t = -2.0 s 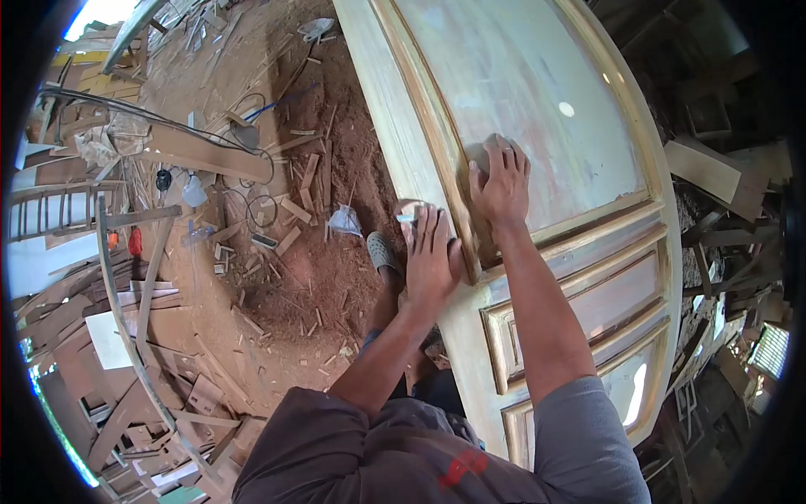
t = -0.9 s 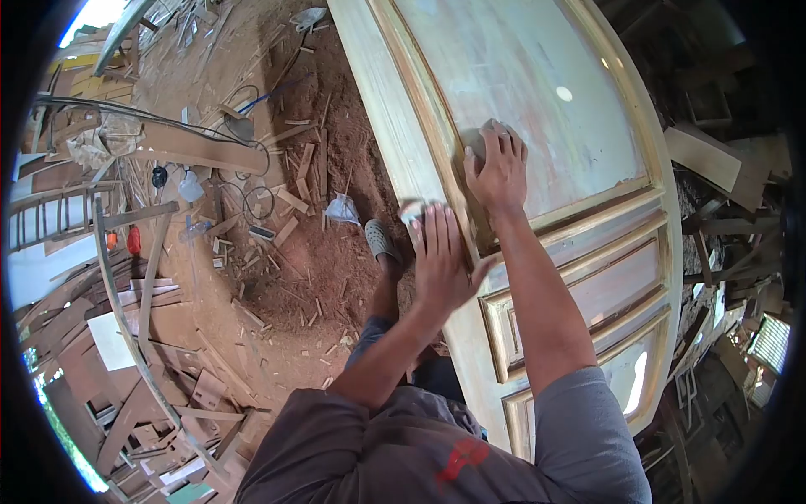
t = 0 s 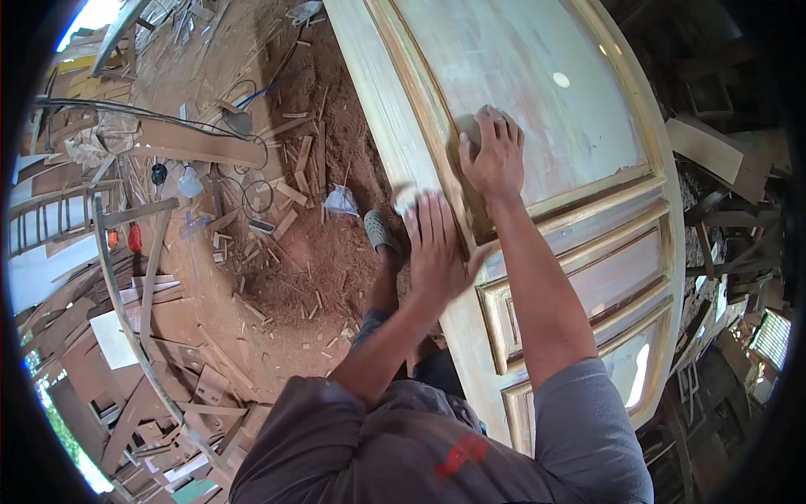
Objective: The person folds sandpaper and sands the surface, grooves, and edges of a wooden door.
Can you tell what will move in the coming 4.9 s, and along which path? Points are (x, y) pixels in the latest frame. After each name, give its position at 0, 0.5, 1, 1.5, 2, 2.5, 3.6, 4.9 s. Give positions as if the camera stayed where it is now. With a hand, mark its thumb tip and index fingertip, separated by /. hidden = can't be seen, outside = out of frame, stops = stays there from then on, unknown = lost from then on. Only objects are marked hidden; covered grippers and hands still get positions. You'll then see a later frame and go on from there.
pale folded sandpaper: (407, 199) (423, 239) (384, 163) (366, 137) (389, 149) (388, 138) (356, 52) outside
left hand: (489, 247)/(442, 201) (497, 290)/(456, 241) (468, 204)/(418, 156) (454, 175)/(399, 133) (474, 194)/(421, 147) (472, 183)/(417, 134) (431, 81)/(379, 45) outside
right hand: (467, 137)/(480, 118) (466, 136)/(479, 117) (466, 137)/(478, 117) (467, 137)/(480, 118) (466, 135)/(479, 115) (466, 135)/(480, 116) (469, 136)/(479, 111) (476, 123)/(479, 108)

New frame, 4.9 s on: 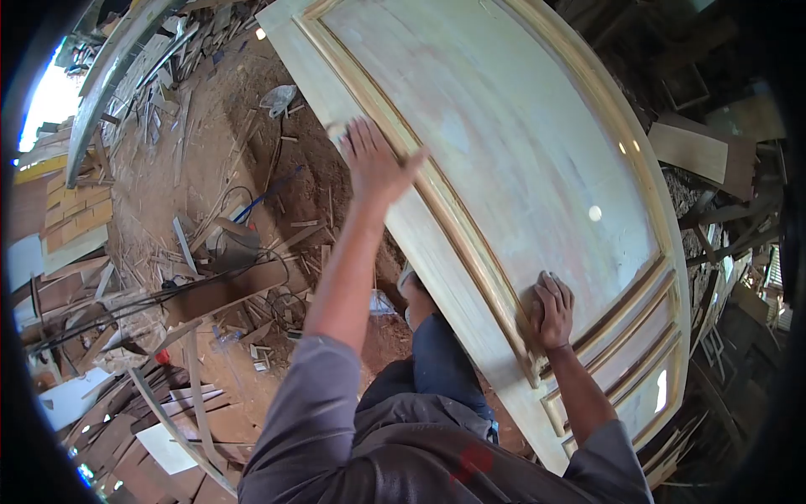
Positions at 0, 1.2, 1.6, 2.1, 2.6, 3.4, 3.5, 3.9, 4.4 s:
pale folded sandpaper: (339, 132) (290, 60) (309, 85) (303, 77) (290, 60) (268, 23) (276, 37) stops
dark folded sandpaper: (535, 296) (413, 101) stops
left hand: (425, 150)/(364, 118) (357, 63)/(314, 52) (384, 98)/(333, 77) (375, 84)/(325, 66) (356, 62)/(312, 51) (324, 22)/(284, 17) (333, 36)/(291, 24) unknown
right hand: (538, 301)/(539, 287) (410, 109)/(412, 96) (407, 108)/(413, 97) stops

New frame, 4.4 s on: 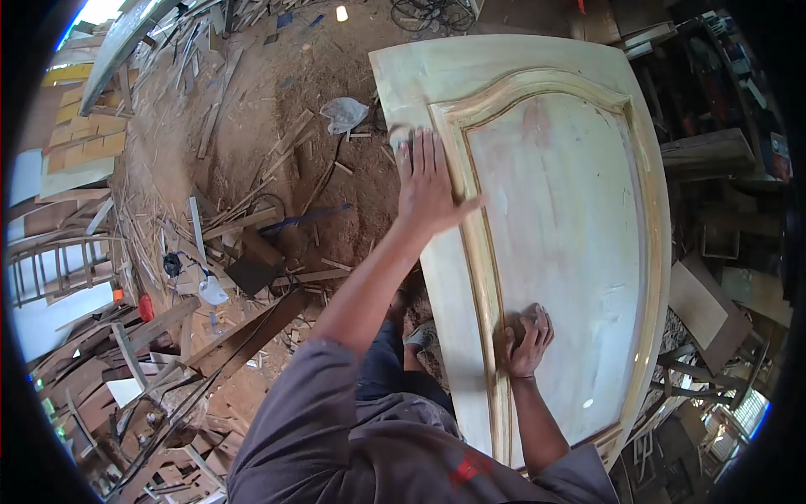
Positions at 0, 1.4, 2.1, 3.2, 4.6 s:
pale folded sandpaper: (402, 139) (415, 184) (433, 272) (424, 244) (457, 369)
dark folded sandpaper: (520, 323) (520, 322) (522, 329) (521, 330) (533, 350)
left hand: (483, 196)/(431, 134) (493, 237)/(445, 184) (507, 308)/(462, 264) (506, 281)/(454, 233) (502, 402)/(482, 372)
right hand: (511, 328)/(524, 319) (509, 327)/(524, 317) (511, 331)/(525, 321) (509, 331)/(525, 321) (526, 350)/(534, 338)

